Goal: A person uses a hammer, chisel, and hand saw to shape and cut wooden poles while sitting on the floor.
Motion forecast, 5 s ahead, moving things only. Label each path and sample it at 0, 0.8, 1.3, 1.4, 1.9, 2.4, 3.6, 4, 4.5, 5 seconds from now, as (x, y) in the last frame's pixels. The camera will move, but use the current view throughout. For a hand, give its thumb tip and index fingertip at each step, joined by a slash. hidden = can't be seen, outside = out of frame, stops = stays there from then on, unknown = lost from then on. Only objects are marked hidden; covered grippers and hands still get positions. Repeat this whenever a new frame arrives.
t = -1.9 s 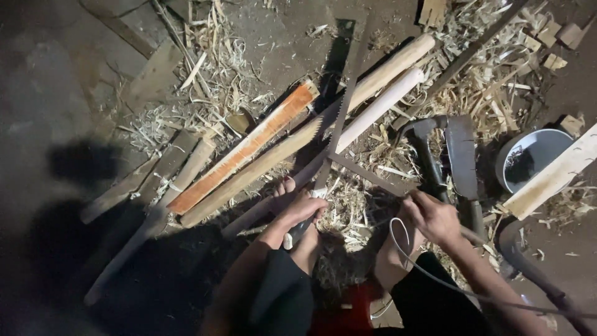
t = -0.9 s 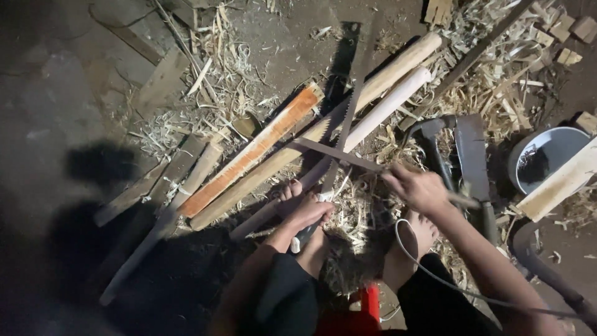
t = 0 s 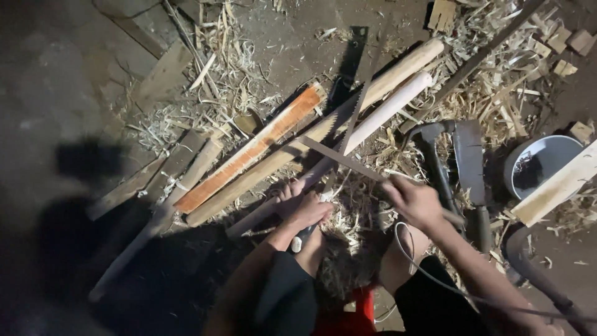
flat metal file with wooden handle: (382, 180) (373, 164) (362, 160) (375, 163) (359, 163) (398, 180) (391, 176) (420, 191) (408, 176) (393, 171)
right hand: (389, 189)/(392, 183) (375, 174)/(378, 164) (369, 170)/(372, 163) (379, 173)/(381, 167) (364, 174)/(367, 170) (395, 188)/(403, 184) (390, 181)/(396, 179) (411, 192)/(417, 188) (399, 181)/(406, 177) (388, 177)/(395, 174)

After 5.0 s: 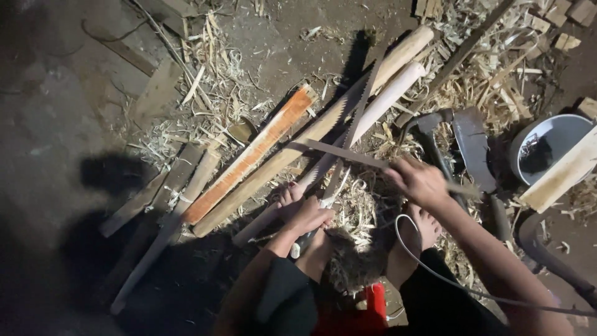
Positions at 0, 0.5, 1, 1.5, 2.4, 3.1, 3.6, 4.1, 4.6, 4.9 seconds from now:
hand saw with black handle: (348, 140) (346, 137) (347, 139) (344, 141) (340, 143) (343, 147) (340, 143) (336, 151) stops
flat metal file with wooden handle: (392, 168) (371, 158) (369, 161) (385, 172) (413, 179) (414, 188) (411, 185) (397, 186) (370, 167) (401, 194)
left hand: (327, 216)/(325, 219) (324, 209)/(322, 204) (324, 211)/(322, 208) (332, 210)/(323, 215) (325, 215)/(321, 218) (331, 226)/(297, 190) (324, 223)/(296, 183) (329, 206)/(311, 209) (316, 224)/(285, 184) (323, 219)/(293, 196)
right hand: (388, 174)/(395, 171) (371, 166)/(379, 163) (374, 168)/(380, 166) (386, 176)/(393, 175) (404, 183)/(410, 176) (407, 192)/(412, 188) (404, 191)/(409, 187) (392, 188)/(398, 185) (366, 174)/(376, 173) (391, 198)/(398, 196)

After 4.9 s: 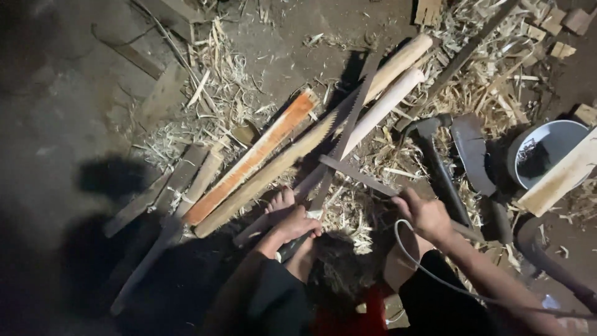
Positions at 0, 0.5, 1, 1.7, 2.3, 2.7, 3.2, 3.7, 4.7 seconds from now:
hand saw with black handle: (338, 154) (342, 154) (352, 158) (346, 154) (323, 153) (324, 153) (324, 154) (328, 154) (330, 150)
flat metal file with wooden handle: (401, 197) (408, 205) (401, 198) (396, 194) (382, 183) (411, 196) (385, 177) (360, 166) (355, 162)
left hand: (324, 223)/(295, 200) (323, 226)/(299, 210) (323, 226)/(295, 208) (318, 227)/(298, 216) (315, 227)/(293, 201) (317, 228)/(297, 207) (313, 230)/(297, 206) (313, 232)/(296, 210) (316, 228)/(291, 202)
right hand: (391, 201)/(399, 199) (399, 207)/(405, 206) (390, 200)/(400, 201) (391, 199)/(400, 199) (378, 189)/(388, 188) (396, 200)/(405, 198) (374, 183)/(381, 180) (357, 176)/(365, 174) (358, 173)/(366, 170)

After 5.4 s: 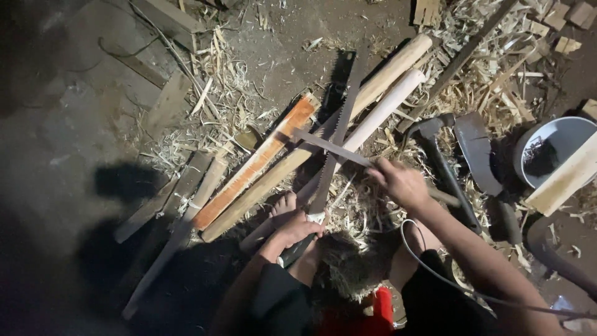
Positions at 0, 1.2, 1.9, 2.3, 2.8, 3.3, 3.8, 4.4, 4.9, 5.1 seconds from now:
hand saw with black handle: (333, 154) (337, 155) (337, 156) (336, 158) (338, 158) (340, 159) (344, 160) (338, 158) (340, 159) (359, 167)
flat metal file with wooden handle: (377, 168) (397, 174) (416, 186) (401, 165) (378, 157) (375, 156) (380, 164) (381, 164) (367, 159) (397, 182)
left hand: (320, 233)/(296, 207) (321, 233)/(297, 208) (321, 235)/(303, 218) (324, 235)/(298, 210) (323, 235)/(300, 212) (321, 233)/(297, 210) (321, 232)/(296, 207) (322, 234)/(306, 226) (324, 234)/(302, 214) (325, 235)/(306, 220)
right hand: (371, 178)/(379, 174) (394, 182)/(398, 175) (412, 193)/(415, 189) (397, 175)/(402, 171) (379, 168)/(385, 167) (382, 169)/(389, 171) (384, 172)/(397, 176) (385, 173)/(396, 179) (372, 167)/(383, 171) (392, 189)/(404, 191)

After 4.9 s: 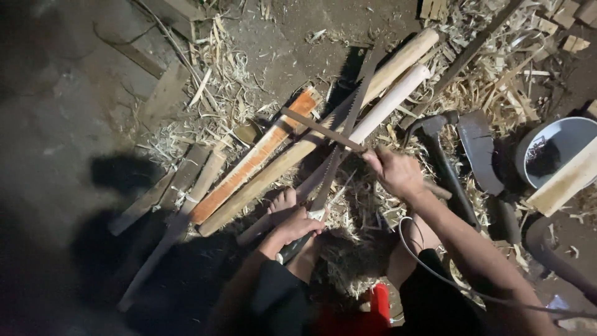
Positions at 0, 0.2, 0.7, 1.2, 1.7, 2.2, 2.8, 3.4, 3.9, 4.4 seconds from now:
hand saw with black handle: (339, 152) (358, 160) (345, 157) (343, 156) (335, 163) stops
flat metal file with wooden handle: (367, 152) (396, 175) (371, 167) (390, 180) (383, 200) (381, 185) (355, 174) (372, 188) (368, 181) (368, 185)
left hand: (323, 228)/(300, 208) (324, 229)/(305, 213) (325, 234)/(311, 223) (318, 234)/(303, 213) (288, 246)/(288, 230) (294, 243)/(292, 236) (290, 241)/(290, 231) (301, 241)/(298, 229) (302, 245)/(299, 223) (271, 213)/(269, 196)
right hand: (371, 160)/(382, 164) (392, 182)/(403, 184) (372, 172)/(382, 178) (391, 186)/(398, 191) (385, 204)/(394, 209) (378, 189)/(385, 190) (356, 188)/(366, 185) (365, 193)/(372, 191) (364, 182)/(373, 181) (368, 189)/(376, 188)

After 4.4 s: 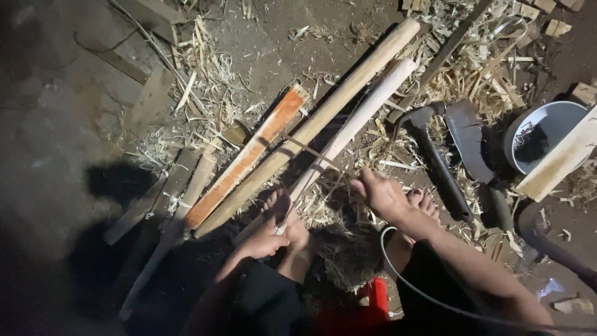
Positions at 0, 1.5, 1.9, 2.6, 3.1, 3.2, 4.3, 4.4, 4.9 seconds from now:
flat metal file with wooden handle: (357, 181) (372, 189) (376, 189) (359, 177) (358, 174) (391, 193) (383, 194) stops
left hand: (262, 214)/(259, 197) (296, 228)/(294, 212) (293, 224)/(287, 190) (286, 230)/(292, 213) (284, 232)/(290, 213) (285, 232)/(292, 214) (279, 246)/(282, 225) (282, 247)/(283, 226) (279, 250)/(281, 232)
right hand: (357, 185)/(365, 184) (384, 208)/(373, 180) (382, 209)/(370, 178) (355, 176)/(342, 162) (360, 187)/(347, 162) (387, 201)/(374, 183) (386, 212)/(371, 187) (389, 213)/(374, 190) (386, 204)/(372, 183)

